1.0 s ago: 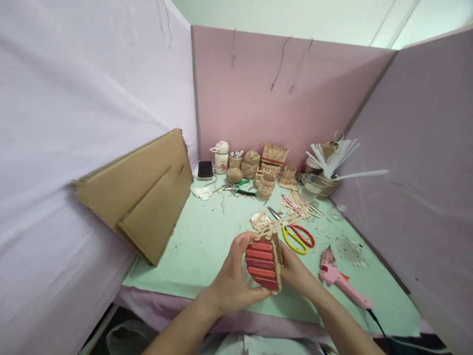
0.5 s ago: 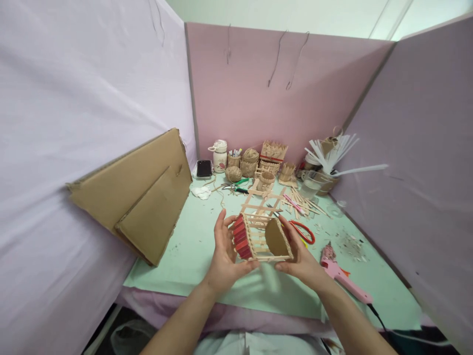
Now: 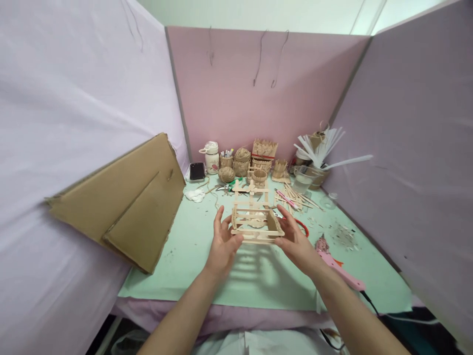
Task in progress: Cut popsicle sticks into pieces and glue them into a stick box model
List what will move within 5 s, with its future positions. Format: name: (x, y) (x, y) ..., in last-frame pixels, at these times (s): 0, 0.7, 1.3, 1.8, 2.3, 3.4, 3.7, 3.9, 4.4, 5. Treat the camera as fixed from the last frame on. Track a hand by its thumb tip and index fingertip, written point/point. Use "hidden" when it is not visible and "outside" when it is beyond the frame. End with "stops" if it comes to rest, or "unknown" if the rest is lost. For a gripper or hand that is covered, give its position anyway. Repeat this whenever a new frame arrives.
popsicle stick box model: (256, 223) (256, 208) (252, 206) (238, 188) (236, 184) (260, 90) (241, 74) (219, 66) (203, 68) (252, 81)
left hand: (241, 232)/(224, 206) (242, 214)/(229, 196) (235, 205)/(232, 194) (224, 194)/(225, 185) (225, 189)/(224, 183) (220, 193)/(220, 190) (222, 194)/(222, 192) (220, 194)/(220, 192) (219, 194)/(220, 192) (227, 197)/(227, 195)
right hand: (276, 236)/(278, 204) (274, 219)/(278, 194) (271, 225)/(275, 192) (257, 211)/(258, 190) (249, 198)/(246, 194) (267, 104)/(269, 99) (250, 90)/(249, 86) (229, 82)/(228, 78) (214, 83)/(212, 79) (256, 98)/(256, 96)

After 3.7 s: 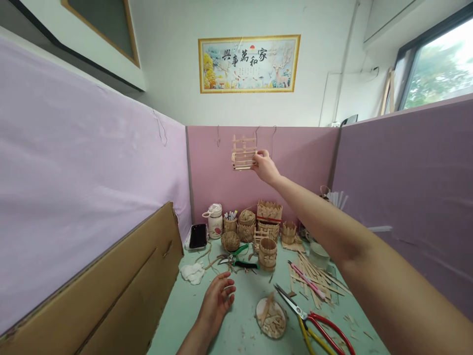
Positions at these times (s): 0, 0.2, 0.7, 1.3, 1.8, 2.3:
popsicle stick box model: (245, 156) (226, 152) (214, 152) (254, 160) (231, 154) (218, 153)
left hand: (228, 278)/(227, 273) (226, 277)/(226, 273) (224, 278)/(225, 273) (234, 283)/(233, 278) (235, 282)/(234, 279) (235, 284)/(236, 281)
right hand: (253, 166)/(252, 164) (235, 161)/(234, 159) (222, 162)/(221, 159) (259, 172)/(258, 170) (240, 164)/(238, 162) (226, 162)/(224, 160)

